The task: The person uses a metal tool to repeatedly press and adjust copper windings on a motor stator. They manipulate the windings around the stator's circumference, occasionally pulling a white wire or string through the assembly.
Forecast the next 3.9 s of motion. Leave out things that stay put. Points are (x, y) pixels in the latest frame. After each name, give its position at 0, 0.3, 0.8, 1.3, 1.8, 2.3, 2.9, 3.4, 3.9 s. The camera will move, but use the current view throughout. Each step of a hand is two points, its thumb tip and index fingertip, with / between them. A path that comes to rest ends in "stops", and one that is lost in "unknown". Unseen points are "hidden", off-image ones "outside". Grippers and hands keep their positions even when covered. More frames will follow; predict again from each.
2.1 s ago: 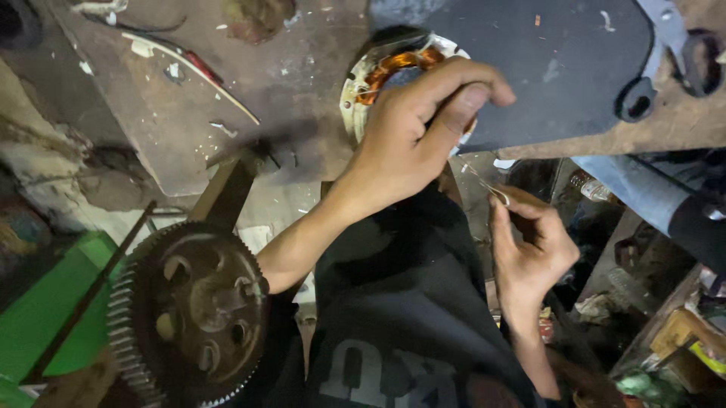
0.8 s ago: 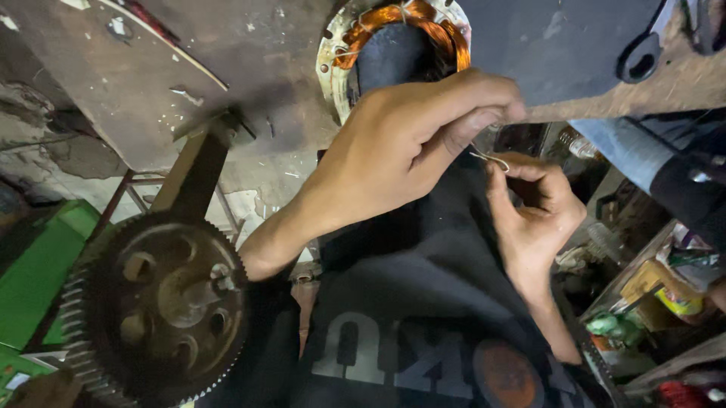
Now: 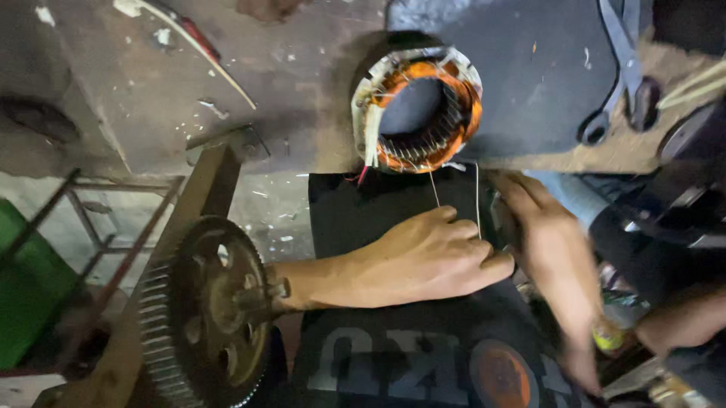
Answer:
motor stator with copper windings and red leads: (416, 110) (396, 120) (409, 138) (409, 138) (398, 117) (400, 110) (405, 114) (400, 109) (404, 104)
white lacing string: (476, 204) (457, 201) (465, 188) (421, 219) (422, 183) (405, 181) (419, 153) (454, 192) (443, 171)
thin metal lacing needle: (434, 189) (429, 193) (422, 200) (408, 190) hidden hidden hidden hidden hidden
left hand: (472, 270)/(484, 262) (480, 266)/(479, 259) (460, 268)/(467, 262) (454, 294)/(457, 279) (390, 186)/(400, 162) (386, 183)/(405, 161) (388, 183)/(407, 166) (388, 184)/(405, 162) (396, 182)/(411, 169)
right hand: (505, 211)/(498, 177) (452, 148)/(415, 128) (570, 262)/(564, 240) (414, 195)/(392, 198) (422, 183)/(410, 186) (419, 185)/(412, 175) (427, 166)/(439, 160) (501, 230)/(490, 209) (457, 194)/(443, 200)

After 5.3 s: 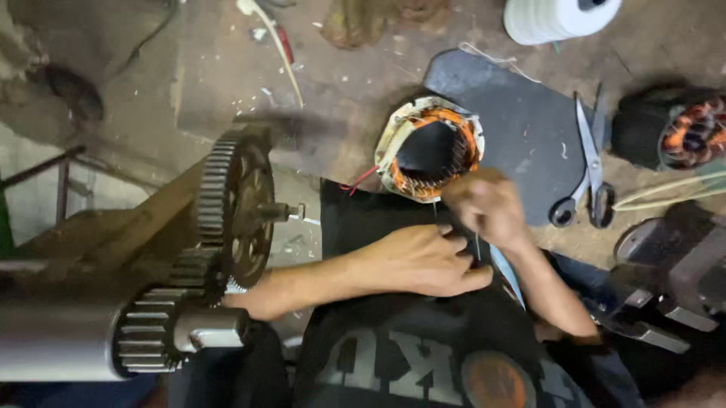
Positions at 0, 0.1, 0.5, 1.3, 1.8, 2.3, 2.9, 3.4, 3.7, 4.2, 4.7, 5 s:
white lacing string: (478, 245) (480, 234) (491, 250) (493, 278) (514, 249) (506, 237) (491, 216) (481, 206) (474, 205) (462, 198) (507, 193) (458, 207)
thin metal lacing needle: (436, 213) (435, 198) hidden hidden hidden hidden (462, 213) (460, 204) (458, 196) (433, 204) (431, 200) (438, 214)
left hand: (463, 264)/(474, 258) (464, 263)/(482, 255) (461, 247)/(493, 234) (493, 200)/(498, 196) (502, 249)/(529, 231) (494, 221)/(498, 215) (498, 200)/(503, 190) (507, 205)/(521, 192) (473, 259)/(498, 257) (472, 266)/(472, 260) (468, 254)/(463, 247) (473, 277)/(465, 273)
right hand: (476, 169)/(477, 213) (451, 169)/(448, 204) (503, 278)/(500, 251) (514, 364)/(513, 364) (505, 260)/(510, 251) (515, 250)/(521, 247) (476, 237)/(485, 237) (456, 212)/(469, 210) (445, 197)/(459, 188) (481, 186)/(475, 167) (500, 211)/(500, 201) (523, 206)/(513, 205)

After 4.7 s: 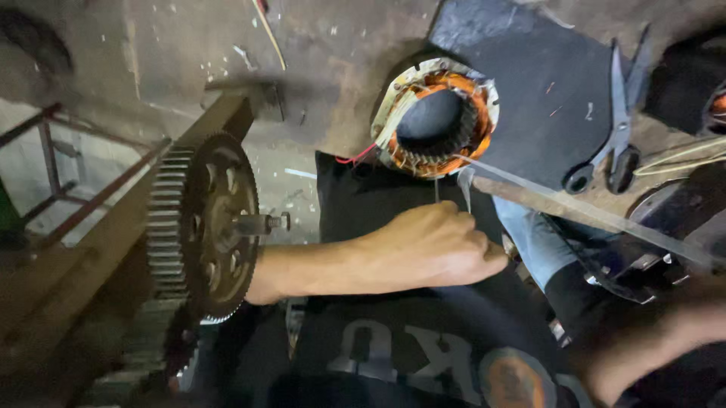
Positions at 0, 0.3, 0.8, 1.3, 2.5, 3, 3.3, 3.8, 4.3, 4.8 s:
motor stator with copper windings and red leads: (434, 118) (434, 118) (426, 124) (441, 115) (429, 107) (431, 109) (434, 107) (432, 109) (431, 107) (425, 105)
white lacing string: (533, 188) (469, 197) (437, 206) (448, 201) (458, 167) (444, 186) (435, 202) (436, 167) (437, 174) (459, 212)
thin metal lacing needle: (437, 190) (444, 206) hidden hidden hidden hidden hidden hidden hidden hidden
left hand: (476, 260)/(471, 252) (477, 284)/(469, 279) (407, 140)/(373, 89) (433, 99)/(430, 69) (402, 174)/(422, 163) (400, 170)/(427, 162) (403, 171)/(424, 163) (402, 171)/(424, 164) (403, 170)/(424, 160) (411, 173)/(419, 162)
right hand: (520, 208)/(521, 195) (547, 201)/(533, 198) (443, 215)/(434, 212) (480, 205)/(469, 213) (463, 188)/(483, 183) (459, 222)/(457, 221) (448, 247)/(453, 236) (440, 174)/(453, 171) (422, 183)/(455, 171) (474, 259)/(478, 257)

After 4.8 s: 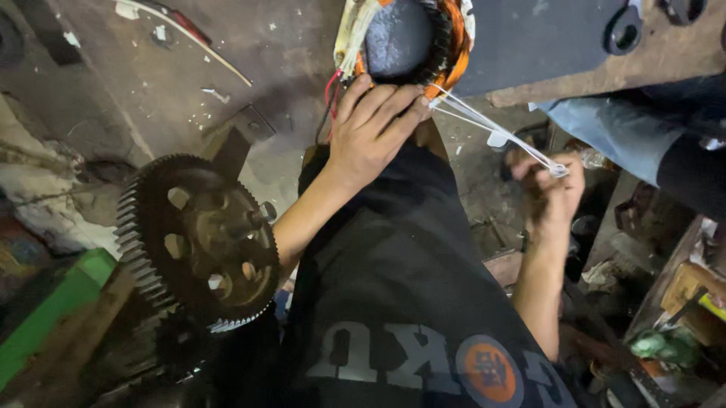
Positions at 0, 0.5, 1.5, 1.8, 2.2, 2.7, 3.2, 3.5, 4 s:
motor stator with copper windings and red leads: (404, 41) (404, 37) (413, 51) (416, 29) (406, 25) (418, 33) (399, 17) stops
white lacing string: (499, 133) (491, 181) (447, 93) (447, 86) (432, 84) (505, 136) (550, 168) (565, 224) (501, 118)
left hand: (421, 116)/(422, 100) (416, 114)/(422, 98) (416, 123)/(427, 107) (411, 106)/(419, 88) (420, 99)/(421, 74) (420, 117)/(434, 85) (480, 110)/(493, 87) (490, 100)/(502, 89) (477, 124)/(484, 107)
right hand: (538, 173)/(543, 170) (552, 269)/(543, 267) (511, 84)/(503, 128) (512, 92)/(497, 126) (460, 113)/(459, 133) (462, 147)/(465, 156) (598, 222)/(599, 218) (653, 309)/(638, 301) (513, 93)/(510, 85)

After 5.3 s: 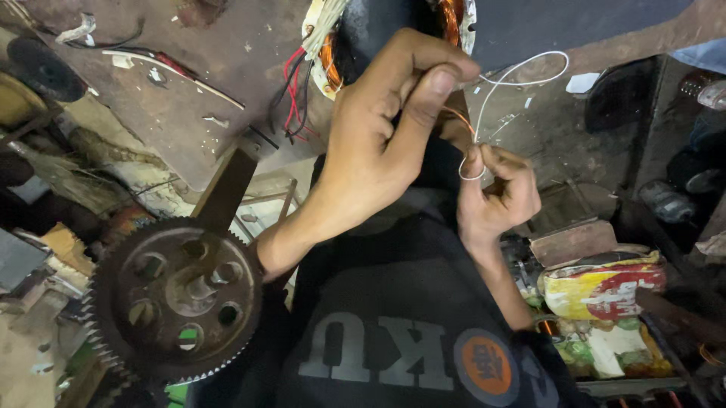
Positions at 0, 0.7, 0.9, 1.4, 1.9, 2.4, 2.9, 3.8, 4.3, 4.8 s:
motor stator with copper windings and red leads: (388, 32) (388, 32) (388, 32) (388, 32) (388, 32) (388, 32) (397, 36) (421, 23) (404, 43) (387, 24)
white lacing string: (505, 79) (524, 70) (513, 73) (427, 105) (422, 128) (445, 140) (440, 132) (451, 105) (438, 81) (439, 89)
thin metal lacing needle: (458, 117) (429, 123) (419, 125) (393, 131) (397, 120) (425, 136) hidden hidden hidden hidden
left hand: (446, 77)/(463, 75) (461, 107)/(467, 101) (444, 126)/(453, 103) (443, 207)/(454, 180) (446, 197)/(454, 172) (479, 214)/(470, 196) (382, 167)/(351, 147) (407, 114)/(416, 79) (422, 119)/(406, 111) (411, 97)/(396, 91)
right hand: (470, 151)/(485, 162) (443, 135)/(460, 136) (456, 116)/(468, 108) (504, 97)/(470, 65) (555, 79)/(534, 70) (505, 151)/(505, 133) (454, 149)/(435, 141) (470, 129)/(456, 131) (445, 109)/(430, 111) (477, 88)/(490, 73)

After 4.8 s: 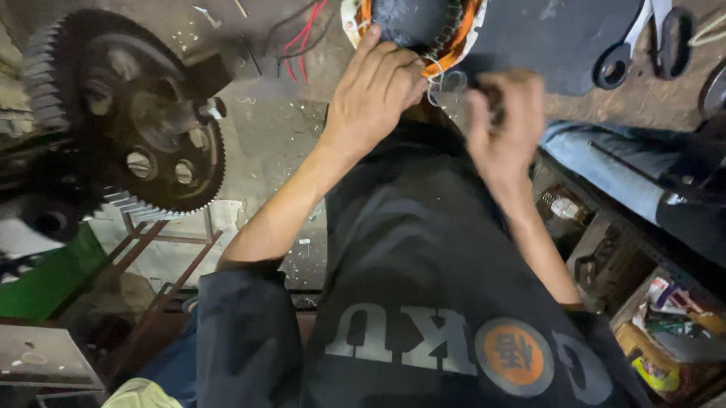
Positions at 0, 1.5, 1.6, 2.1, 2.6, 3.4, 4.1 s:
motor stator with copper windings and red leads: (414, 20) outside outside outside outside outside outside
white lacing string: (442, 84) (442, 25) (445, 35) (431, 37) (452, 53) (526, 61) (454, 74)
left hand: (420, 80)/(416, 64) (420, 70)/(424, 66) (418, 67)/(422, 67) (388, 63)/(400, 50) (429, 82)/(441, 49) (503, 92)/(547, 81) (401, 19)/outside
right hand: (471, 93)/(485, 84) outside/(506, 50) outside/(515, 62) (518, 27)/(495, 84) (513, 69)/(491, 103) outside (464, 86)/(441, 74)

